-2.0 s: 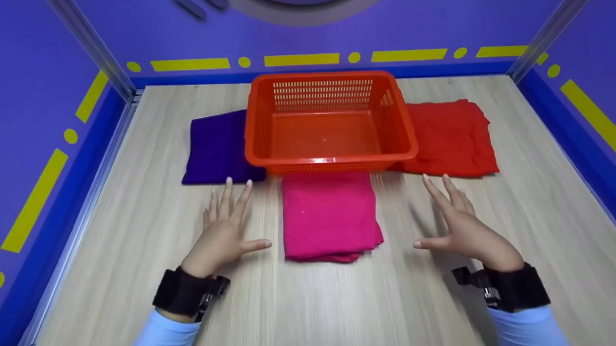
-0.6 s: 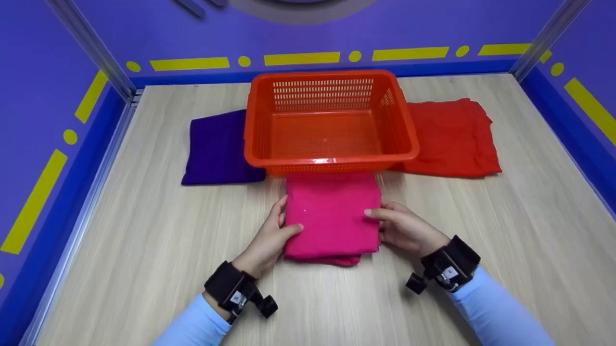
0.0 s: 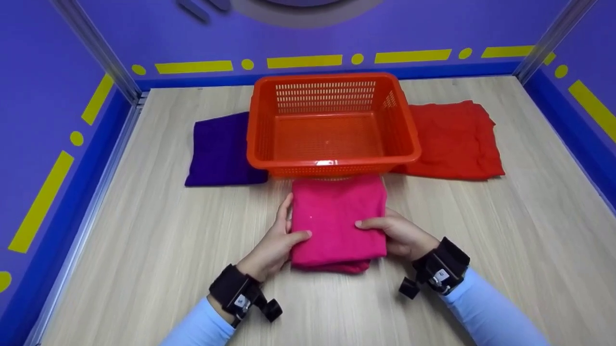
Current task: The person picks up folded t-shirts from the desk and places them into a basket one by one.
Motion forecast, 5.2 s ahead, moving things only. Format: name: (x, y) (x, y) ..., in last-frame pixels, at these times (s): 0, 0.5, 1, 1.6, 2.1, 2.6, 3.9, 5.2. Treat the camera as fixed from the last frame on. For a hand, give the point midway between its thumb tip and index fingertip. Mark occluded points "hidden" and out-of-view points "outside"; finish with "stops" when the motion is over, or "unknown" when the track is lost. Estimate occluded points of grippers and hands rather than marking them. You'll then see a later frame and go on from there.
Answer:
pink folded t-shirt: (339, 223) (341, 228) (346, 213) (344, 163) (341, 129) (329, 119) (330, 134) (331, 134)
left hand: (303, 217) (304, 220) (300, 208) (298, 163) (300, 130) (297, 121) (302, 135) (223, 136)
right hand: (358, 221) (365, 228) (380, 225) (380, 166) (375, 127) (361, 115) (362, 126) (406, 114)

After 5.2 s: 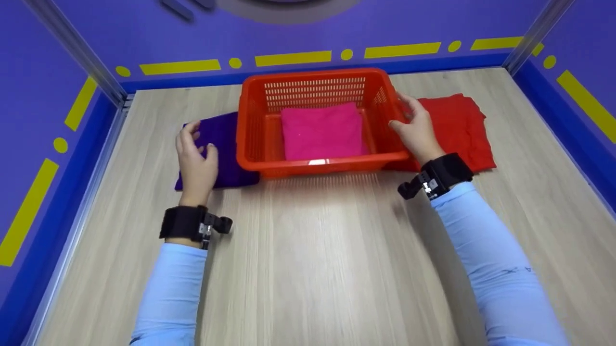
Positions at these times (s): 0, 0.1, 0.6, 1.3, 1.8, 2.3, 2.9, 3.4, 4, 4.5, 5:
purple folded t-shirt: (220, 151) (220, 151) (221, 150) (222, 153) (218, 172) (217, 208) (239, 245) (279, 241) (310, 230) (318, 224) (319, 223)
left hand: (212, 138) (210, 138) (236, 147) (245, 155) (243, 176) (243, 213) (268, 250) (308, 248) (338, 236) (346, 229) (332, 227)

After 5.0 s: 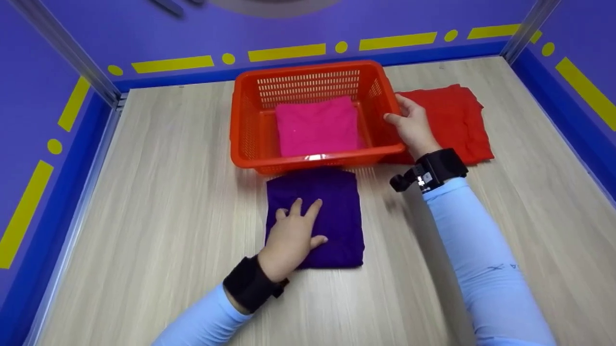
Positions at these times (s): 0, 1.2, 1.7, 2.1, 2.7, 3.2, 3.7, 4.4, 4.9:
purple folded t-shirt: (315, 219) (312, 220) (315, 220) (313, 221) (314, 221) (317, 221) (323, 214) (326, 148) (320, 119)
left hand: (327, 223) (271, 221) (287, 218) (285, 214) (287, 215) (286, 213) (287, 202) (291, 139) (287, 112)
right hand: (392, 108) (377, 199) (358, 207) (341, 217) (342, 218) (347, 217) (356, 202) (362, 141) (352, 104)

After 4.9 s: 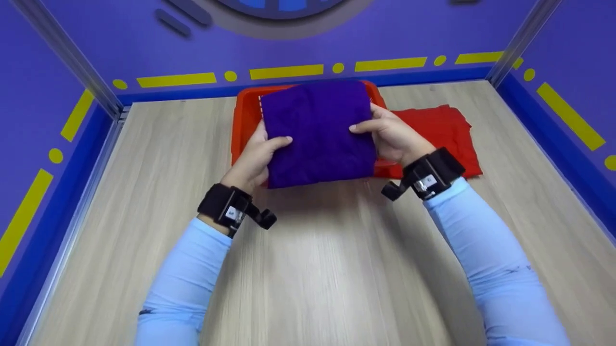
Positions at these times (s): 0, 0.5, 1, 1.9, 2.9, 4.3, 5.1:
left hand: (287, 127) (285, 123) (284, 127) (283, 127) (287, 140) (243, 138) (242, 138)
right hand: (349, 121) (345, 117) (344, 120) (349, 120) (352, 134) (407, 133) (405, 144)

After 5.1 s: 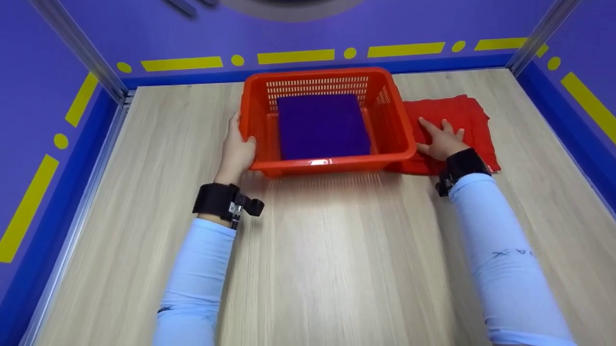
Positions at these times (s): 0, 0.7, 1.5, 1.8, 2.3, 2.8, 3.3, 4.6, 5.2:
red folded t-shirt: (444, 136) (455, 151) (464, 181) (465, 193) (454, 214) (435, 225) (411, 228) (333, 226) (328, 225)
right hand: (418, 136) (431, 151) (440, 180) (439, 192) (431, 215) (410, 226) (384, 227) (308, 223) (303, 222)

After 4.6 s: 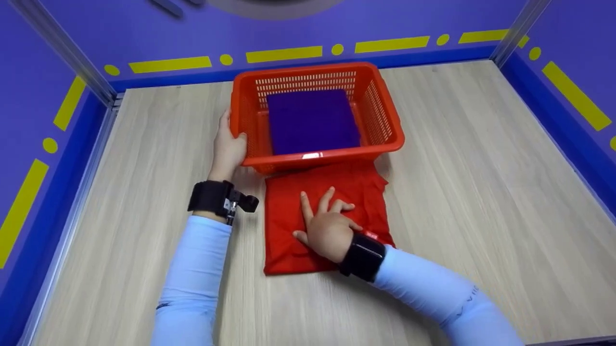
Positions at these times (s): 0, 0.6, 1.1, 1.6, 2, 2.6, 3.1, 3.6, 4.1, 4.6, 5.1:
red folded t-shirt: (326, 218) (321, 218) (323, 217) (321, 217) (322, 216) (317, 217) (315, 217) (314, 220) (315, 224) (318, 216) (321, 173)
left hand: (240, 124) (241, 124) (242, 132) (267, 195) (268, 218) (287, 216) (283, 215) (281, 218) (278, 216) (274, 207) (270, 165)
right hand: (302, 217) (297, 217) (323, 206) (368, 187) (367, 194) (352, 199) (351, 199) (353, 199) (355, 205) (365, 194) (369, 150)

